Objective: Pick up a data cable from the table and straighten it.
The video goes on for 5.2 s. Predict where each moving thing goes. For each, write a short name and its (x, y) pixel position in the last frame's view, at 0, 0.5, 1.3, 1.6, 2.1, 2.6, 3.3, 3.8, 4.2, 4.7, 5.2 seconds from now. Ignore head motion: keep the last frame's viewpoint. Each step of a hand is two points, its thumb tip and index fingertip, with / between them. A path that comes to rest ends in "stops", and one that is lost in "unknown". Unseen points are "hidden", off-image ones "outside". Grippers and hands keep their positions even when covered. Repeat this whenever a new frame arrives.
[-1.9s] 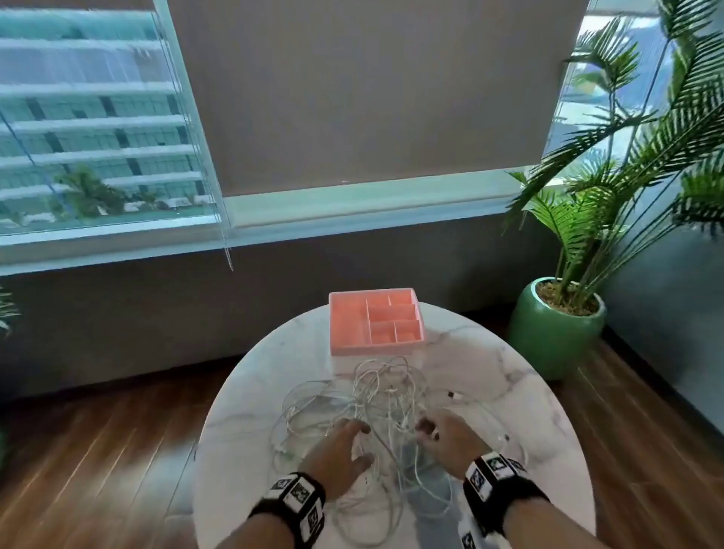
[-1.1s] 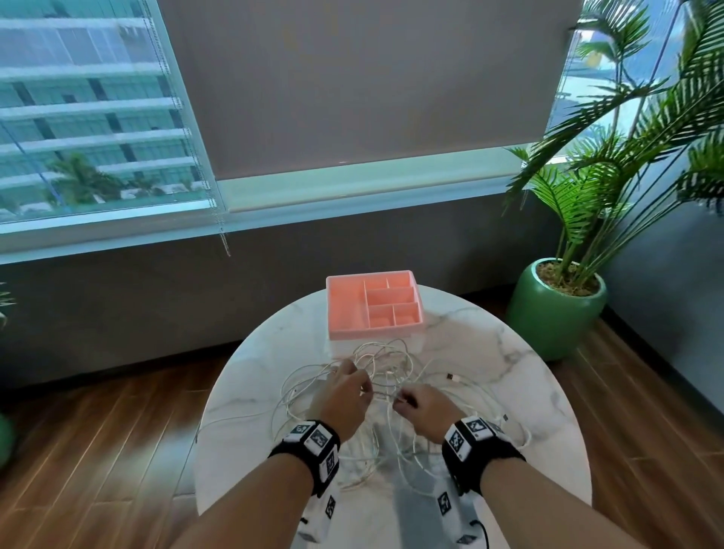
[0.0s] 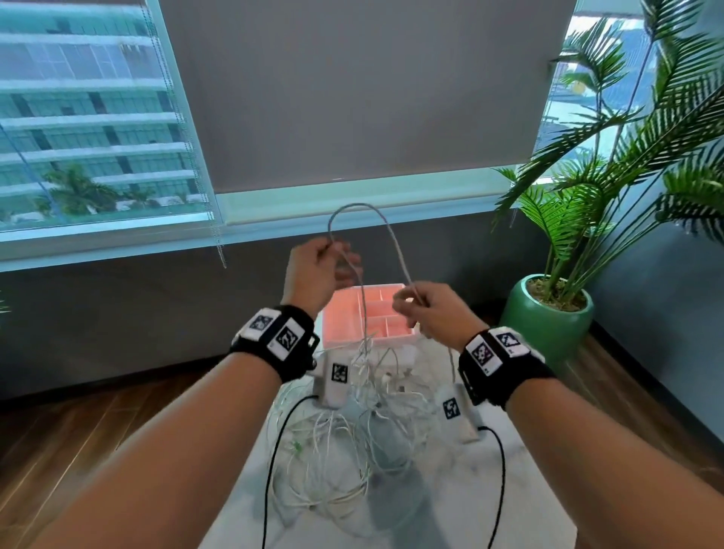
bunch of white data cables: (368, 206) (347, 171) (402, 324) (348, 369) (355, 341) (330, 351) (408, 367) (416, 393) (421, 409) (380, 423) (289, 430)
left hand: (333, 247)/(349, 250) (380, 258)/(384, 263) (317, 355)/(334, 352) (280, 374)/(286, 372) (315, 345)/(318, 338) (290, 323)/(303, 330) (266, 338)/(280, 349) (267, 358)/(276, 381) (271, 367)/(283, 374) (277, 373)/(288, 382) (282, 374)/(292, 384)
right hand: (393, 302)/(396, 302) (387, 228)/(373, 243) (454, 327)/(457, 336) (480, 406)/(499, 406) (445, 343)/(442, 334) (346, 354)/(342, 366) (542, 334)/(540, 337) (551, 361)/(549, 361) (536, 424)/(533, 423) (446, 386)/(441, 387) (360, 353)/(365, 359)

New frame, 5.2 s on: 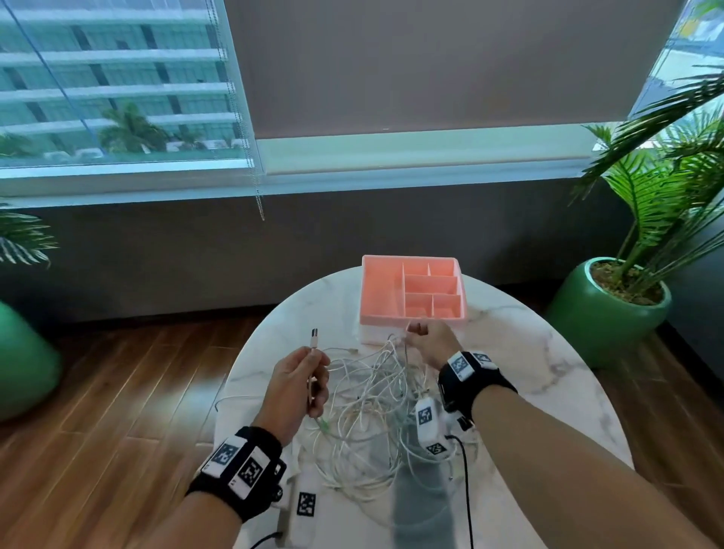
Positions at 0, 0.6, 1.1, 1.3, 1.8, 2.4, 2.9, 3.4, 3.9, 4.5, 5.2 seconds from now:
bunch of white data cables: (320, 417) (360, 360) (381, 359) (383, 374) (380, 375) (362, 396) (404, 374) (403, 385) (387, 434) (393, 418) (402, 368)
left hand: (316, 354)/(326, 367) (362, 281)/(383, 290) (366, 285)/(386, 287) (366, 287)/(386, 294) (350, 288)/(369, 295) (282, 275)/(300, 283) (401, 276)/(398, 288) (382, 285)/(392, 300) (347, 315)/(357, 328) (366, 307)/(376, 341) (290, 307)/(308, 309)
right hand: (402, 337)/(408, 345) (459, 170)/(456, 173) (425, 334)/(430, 357) (410, 318)/(426, 326) (378, 360)/(388, 373) (531, 323)/(533, 362) (458, 190)/(469, 200) (411, 339)/(418, 340) (596, 319)/(592, 323) (401, 373)/(398, 356) (524, 429)/(519, 441)

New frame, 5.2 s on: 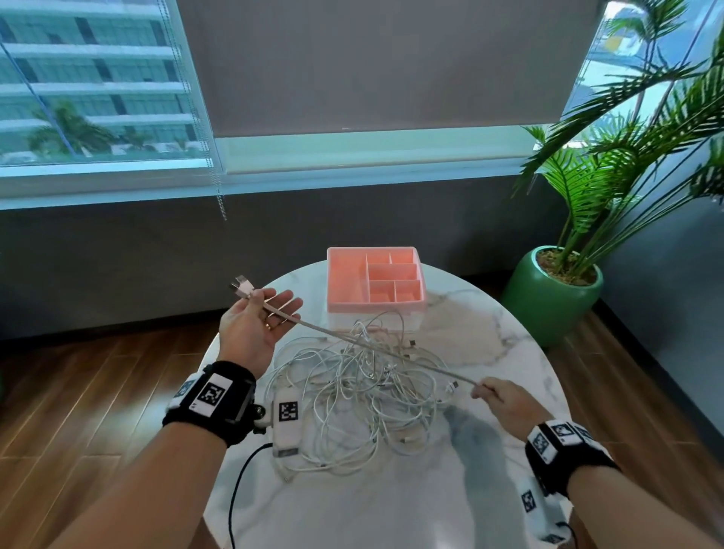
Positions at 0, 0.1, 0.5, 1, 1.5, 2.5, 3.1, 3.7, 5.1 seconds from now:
bunch of white data cables: (368, 344) (378, 344) (393, 369) (371, 407) (339, 398) (374, 396) (362, 382) (371, 358) (336, 380)
left hand: (259, 292)/(277, 293) (265, 293)/(283, 296) (262, 283)/(276, 295) (278, 303)/(281, 312) (301, 321)/(315, 323) (339, 306)/(357, 312) (329, 296)/(339, 300) (274, 263)/(290, 275) (274, 299)/(278, 300)
right hand: (478, 392)/(474, 402) (488, 380)/(498, 404) (512, 410)/(512, 422) (498, 439)/(522, 451) (437, 384)/(432, 375) (459, 283)/(451, 271) (376, 349)/(372, 346) (448, 363)/(445, 365) (422, 344)/(416, 354)

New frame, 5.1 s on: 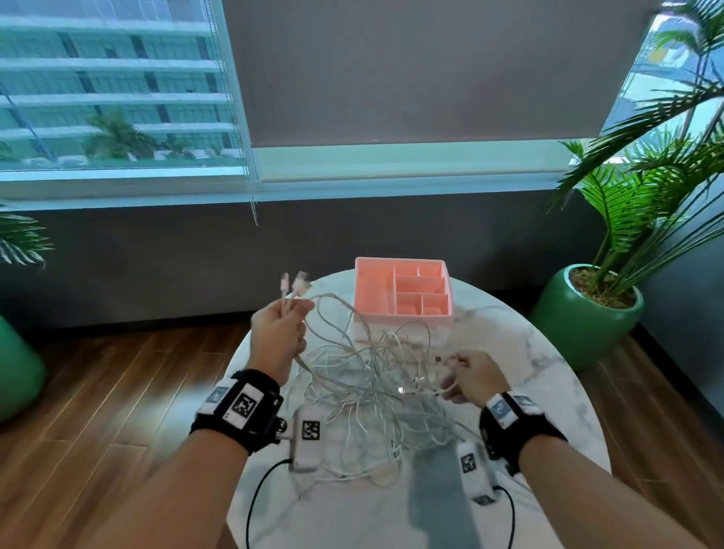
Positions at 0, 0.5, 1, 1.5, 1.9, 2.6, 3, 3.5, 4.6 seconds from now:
bunch of white data cables: (362, 392) (379, 402) (370, 401) (364, 389) (363, 395) (366, 391) (382, 373) (402, 375) (389, 378)
left hand: (306, 307)/(310, 309) (354, 320)/(352, 330) (329, 333)/(327, 344) (284, 332)/(283, 335) (331, 310)/(332, 317) (339, 289)/(339, 298) (404, 333)/(394, 319) (399, 344)/(396, 343) (391, 304)/(385, 310)
right hand: (450, 361)/(443, 371) (426, 324)/(427, 309) (413, 302)/(407, 309) (517, 284)/(514, 284) (440, 319)/(435, 282) (389, 347)/(387, 346) (400, 291)/(400, 301) (438, 231)/(431, 236) (444, 269)/(439, 264)

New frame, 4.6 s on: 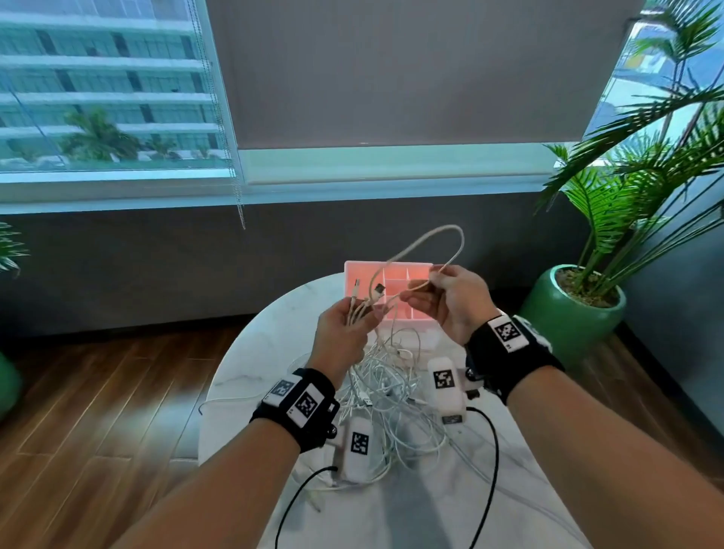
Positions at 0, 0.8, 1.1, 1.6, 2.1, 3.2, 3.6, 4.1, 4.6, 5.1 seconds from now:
bunch of white data cables: (379, 385) (389, 393) (388, 415) (370, 436) (370, 406) (401, 384) (434, 411) (406, 446) (350, 456) (353, 463)
left hand: (381, 310)/(375, 315) (387, 340)/(385, 347) (340, 349)/(339, 356) (284, 293)/(293, 311) (327, 269)/(339, 290) (264, 318)/(265, 321) (310, 340)/(313, 347) (314, 342)/(318, 355) (310, 363)/(315, 377) (325, 365)/(322, 379)
right hand: (433, 273)/(428, 269) (417, 298)/(405, 291) (480, 270)/(469, 250) (573, 394)/(558, 402) (362, 346)/(360, 325) (529, 415)/(536, 423) (571, 433)/(584, 452) (521, 419)/(515, 414) (400, 367)/(391, 355) (424, 396)/(421, 410)

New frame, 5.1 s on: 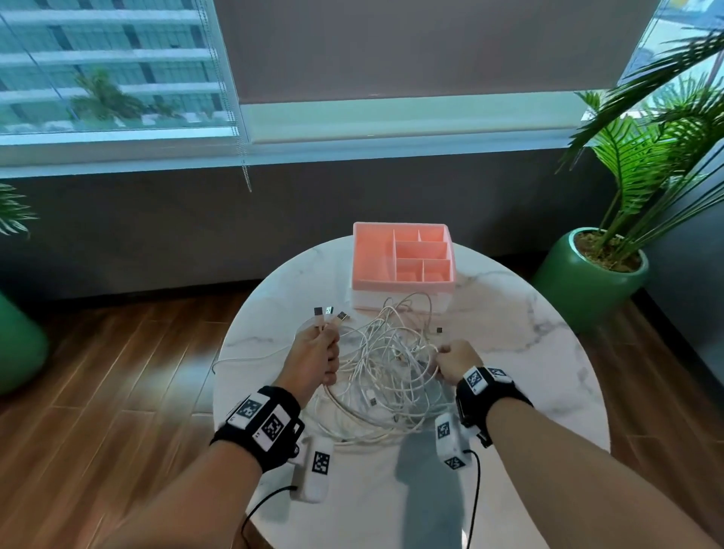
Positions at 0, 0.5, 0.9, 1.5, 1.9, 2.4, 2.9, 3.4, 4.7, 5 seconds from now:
bunch of white data cables: (362, 421) (391, 401) (398, 365) (400, 365) (387, 372) (376, 381) (392, 398) (374, 367) (406, 383) (406, 383)
left hand: (333, 326)/(330, 340) (338, 296)/(333, 312) (352, 256)/(352, 271) (343, 258)/(329, 270) (349, 278)/(334, 279) (340, 293)/(328, 289) (346, 297)/(339, 303) (336, 277)/(351, 289) (354, 262)/(340, 273) (390, 289)/(388, 292)
right hand: (433, 359)/(431, 372) (462, 193)/(447, 199) (433, 209)/(419, 215) (390, 344)/(385, 351) (420, 332)/(420, 321) (425, 242)/(421, 252) (469, 250)/(470, 218) (373, 295)/(364, 280) (427, 220)/(436, 235) (384, 192)/(363, 166)

